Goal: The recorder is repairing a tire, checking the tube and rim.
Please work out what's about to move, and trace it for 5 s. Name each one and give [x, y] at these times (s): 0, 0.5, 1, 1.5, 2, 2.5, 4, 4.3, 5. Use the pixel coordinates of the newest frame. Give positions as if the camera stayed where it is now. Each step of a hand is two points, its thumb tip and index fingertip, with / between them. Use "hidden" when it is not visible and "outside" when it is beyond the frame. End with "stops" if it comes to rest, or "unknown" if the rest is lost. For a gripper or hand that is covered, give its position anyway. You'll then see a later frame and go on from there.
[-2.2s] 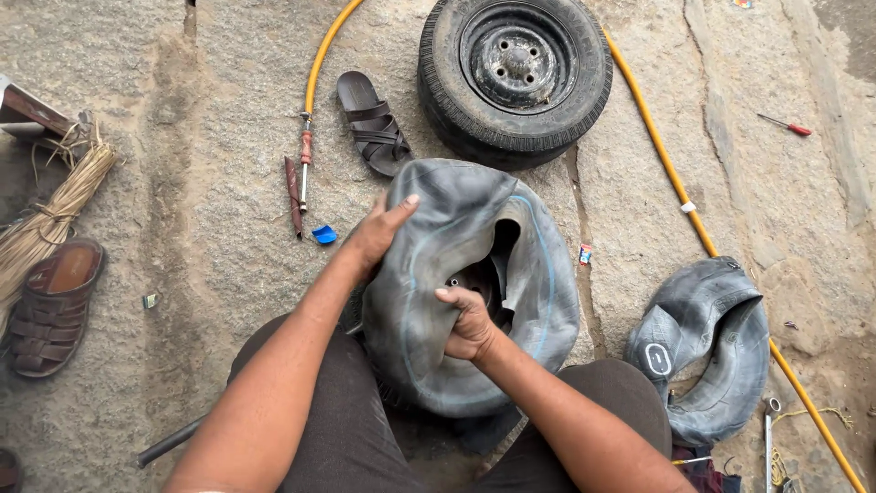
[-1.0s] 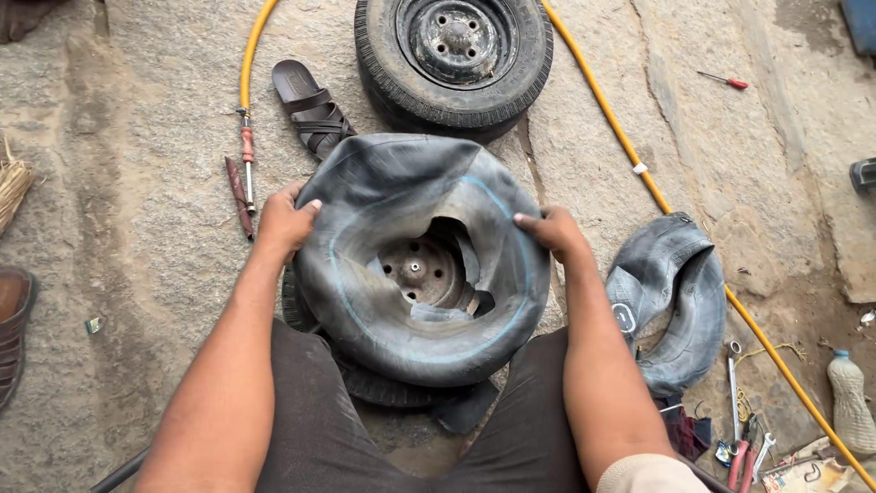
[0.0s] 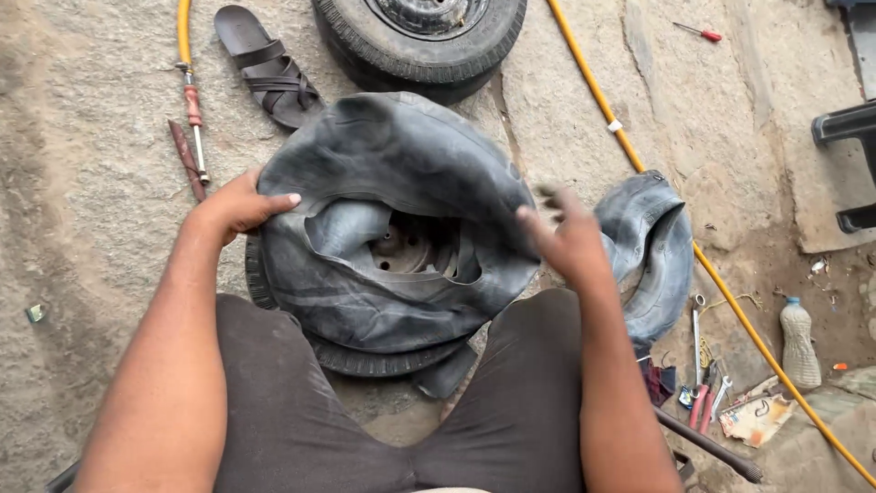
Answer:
cut-open gray rubber tube with blue stripe: [397, 226] [373, 233] [376, 221] [391, 238] [387, 245] [393, 249] [393, 243] [379, 243] [456, 241]
gray inner tube with oval patch: [646, 260] [646, 260] [646, 260] [646, 260] [646, 260] [646, 260] hidden hidden [280, 249]
left hand: [301, 197]/[286, 178] [247, 136]/[226, 120] [283, 220]/[270, 186] [289, 191]/[285, 175] [301, 161]/[269, 147] [306, 166]/[287, 179] [379, 262]/[400, 236] [370, 319]/[374, 314] [341, 339]/[350, 335]
right hand: [520, 213]/[541, 189] [495, 252]/[492, 276] [474, 188]/[481, 188] [532, 195]/[528, 200] [500, 210]/[513, 189] [520, 199]/[522, 199] unknown

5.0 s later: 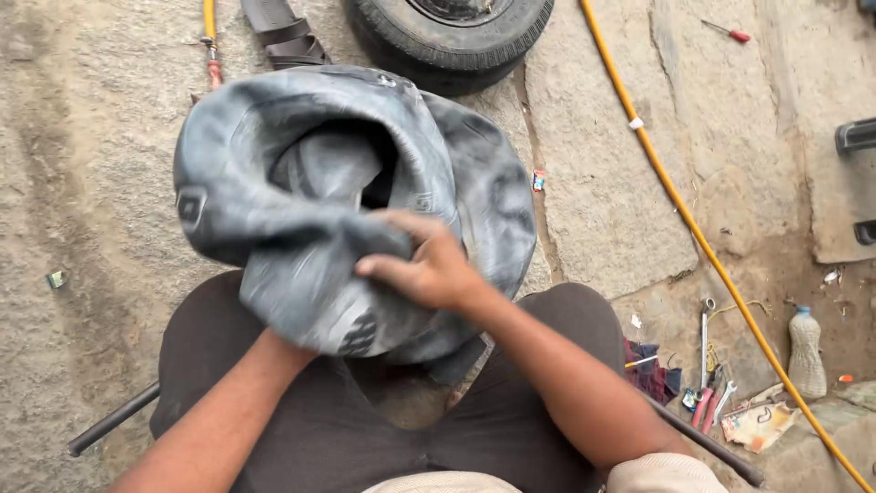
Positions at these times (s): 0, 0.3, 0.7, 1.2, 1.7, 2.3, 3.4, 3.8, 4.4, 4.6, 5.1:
cut-open gray rubber tube with blue stripe: [472, 219] [317, 254] [407, 248] [402, 250] [396, 255] [393, 258] [402, 275] [381, 259] [406, 254] [418, 244] [418, 244]
gray inner tube with oval patch: [322, 208] [374, 166] [383, 173] [387, 178] [413, 205] [402, 216] [455, 237] [459, 244] [467, 234] [464, 246] [434, 260]
left hand: [351, 308]/[360, 305] [360, 307]/[371, 300] [335, 320]/[353, 306] [334, 324]/[346, 324] [340, 326]/[345, 326] [339, 333]/[342, 329] [373, 182]/[395, 154] [377, 180]/[398, 156] [379, 184]/[375, 151] [451, 239]/[436, 233] [442, 273]/[431, 257]
right hand: [364, 271]/[361, 230] [507, 192]/[523, 138] [414, 283]/[420, 214] [386, 290]/[391, 271] [404, 333]/[403, 327] [350, 155]/[374, 181] [402, 269]/[397, 249] [369, 259]/[372, 240] [561, 200]/[567, 192] [523, 254]/[528, 245] [461, 347]/[439, 331]

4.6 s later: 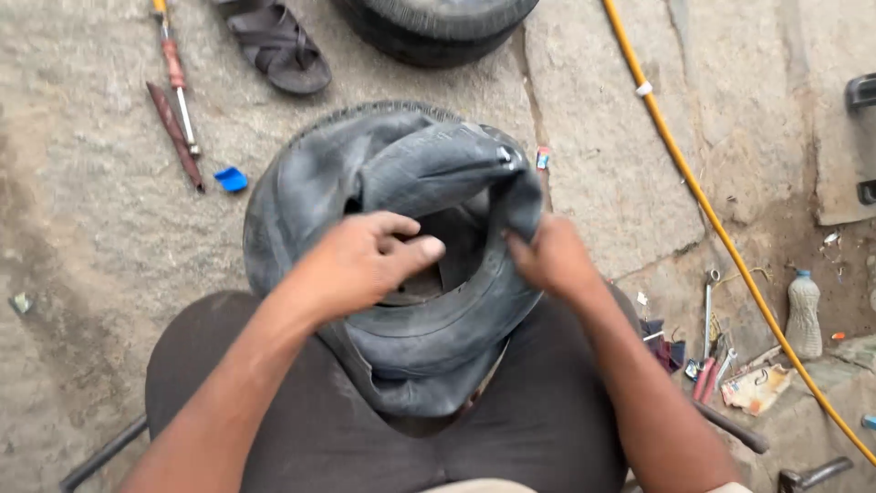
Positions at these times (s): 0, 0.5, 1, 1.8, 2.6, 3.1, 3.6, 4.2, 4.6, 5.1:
cut-open gray rubber tube with blue stripe: [383, 260] [383, 260] [380, 222] [383, 233] [386, 244] [380, 238] [374, 218] [372, 222] [392, 234] [434, 152]
gray inner tube with oval patch: [441, 246] [408, 266] [390, 270] [434, 272] [411, 284] [409, 266] [401, 265] [387, 273] [401, 268] [465, 203]
left hand: [426, 242]/[408, 229] [419, 274]/[406, 250] [385, 265]/[361, 249] [420, 197]/[428, 203] [430, 234]/[411, 229] [455, 292]/[443, 257] [304, 275]/[306, 246] [302, 258]/[297, 253] [291, 265]/[281, 268] [331, 247]/[306, 249]
right hand: [507, 240]/[511, 228] [444, 351]/[420, 332] [445, 207]/[456, 188] [476, 225]/[509, 218] [490, 287]/[516, 304] [502, 218]/[512, 246] [363, 322]/[362, 274] [418, 360]/[407, 286] [430, 338]/[442, 296] [522, 246]/[521, 233]

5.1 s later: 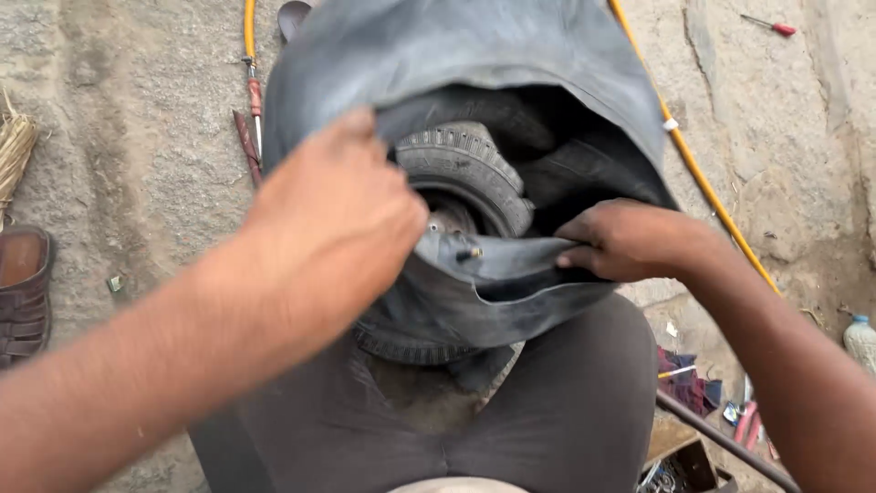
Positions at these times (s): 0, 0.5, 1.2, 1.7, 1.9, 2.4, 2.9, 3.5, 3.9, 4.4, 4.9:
cut-open gray rubber tube with blue stripe: [465, 157] [458, 178] [458, 171] [452, 191] [450, 187] [442, 182] [438, 184] [439, 189] [434, 171] [424, 177] [413, 178]
gray inner tube with oval patch: [493, 205] [484, 208] [490, 212] [487, 215] [491, 208] [458, 227] [470, 220] [474, 221] [466, 197] [462, 204] [439, 227]
left hand: [371, 239]/[350, 239] [301, 154]/[294, 137] [314, 145]/[331, 155] [319, 140]/[329, 150] [300, 124]/[309, 146] [305, 128]/[318, 137] [311, 129]/[325, 136] [309, 125]/[327, 131] [280, 104]/[324, 113] [317, 128]/[325, 152] [291, 121]/[306, 148]
right hand: [551, 256]/[551, 247] [489, 278]/[465, 243] [413, 294]/[400, 259] [440, 293]/[442, 293] [486, 315]/[479, 311] [460, 135]/[446, 165] [421, 158]/[431, 173] [410, 160]/[401, 155] [362, 154]/[365, 121] [441, 290]/[460, 271] [435, 304]/[438, 274]

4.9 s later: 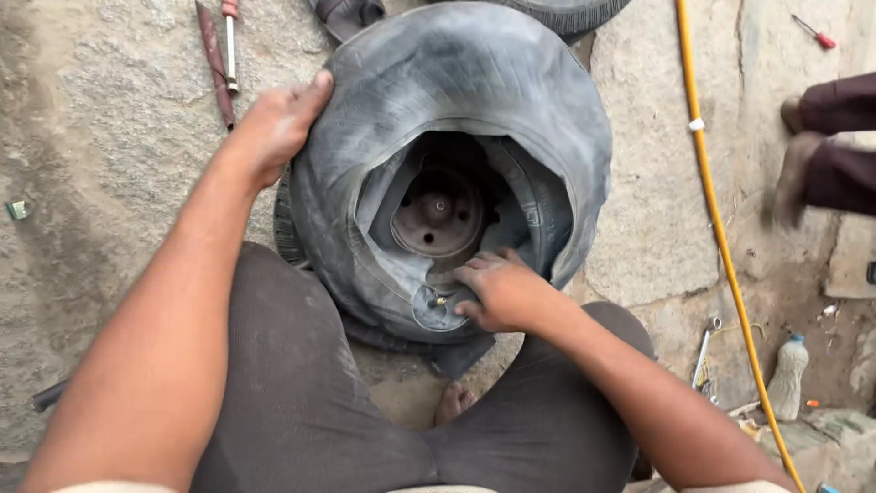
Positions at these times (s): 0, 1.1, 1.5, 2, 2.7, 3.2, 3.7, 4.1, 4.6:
cut-open gray rubber tube with blue stripe: [452, 173] [442, 176] [447, 191] [447, 196] [437, 188] [446, 196] [434, 223] [422, 214] [434, 221]
gray inner tube with oval patch: [463, 226] [466, 202] [475, 216] [475, 216] [459, 235] [455, 235] [435, 260] [423, 259] [439, 271]
left hand: [326, 76]/[330, 108] [310, 60]/[328, 70] [319, 68]/[323, 77] [322, 74]/[326, 82] [344, 111]/[338, 88] [423, 262]/[422, 253] [380, 273]/[370, 265] [372, 294]/[369, 286] [412, 311]/[377, 299]
right hand: [451, 315]/[456, 279] [414, 298]/[411, 245] [424, 295]/[427, 299] [455, 331]/[460, 323] [424, 251]/[435, 240] [478, 353]/[486, 280] [478, 372]/[489, 306] [489, 332]/[492, 315] [494, 341]/[497, 338]

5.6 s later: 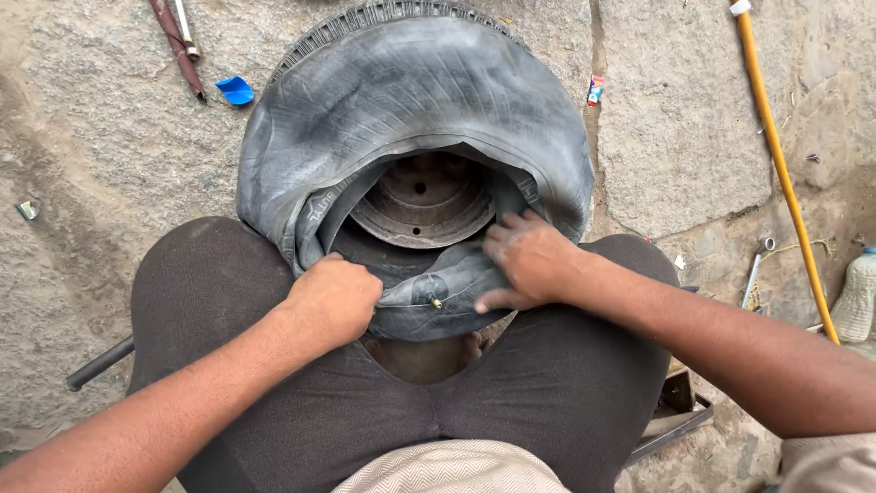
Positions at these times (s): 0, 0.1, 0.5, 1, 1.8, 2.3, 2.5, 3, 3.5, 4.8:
cut-open gray rubber tube with blue stripe: [416, 178] [417, 177] [430, 172] [406, 150] [413, 157] [415, 164] [418, 169] [435, 172] [425, 167] [423, 152]
gray inner tube with oval patch: [422, 233] [422, 232] [428, 230] [419, 199] [423, 196] [425, 200] [423, 201] [437, 198] [423, 197] [426, 197]
left hand: [363, 308]/[352, 309] [360, 307]/[352, 309] [365, 287]/[361, 294] [379, 253]/[377, 244] [379, 271]/[382, 250] [384, 272]/[384, 259] [379, 281]/[381, 262] [411, 285]/[408, 271] [417, 262]/[413, 274] [421, 257]/[415, 264]
right hand: [481, 309]/[495, 245] [474, 297]/[493, 231] [491, 280]/[504, 261] [478, 248]/[488, 240] [409, 262]/[419, 264] [422, 262]/[418, 264] [418, 255]/[417, 265] [424, 261]/[428, 266] [430, 262]/[421, 285] [435, 258]/[432, 255]

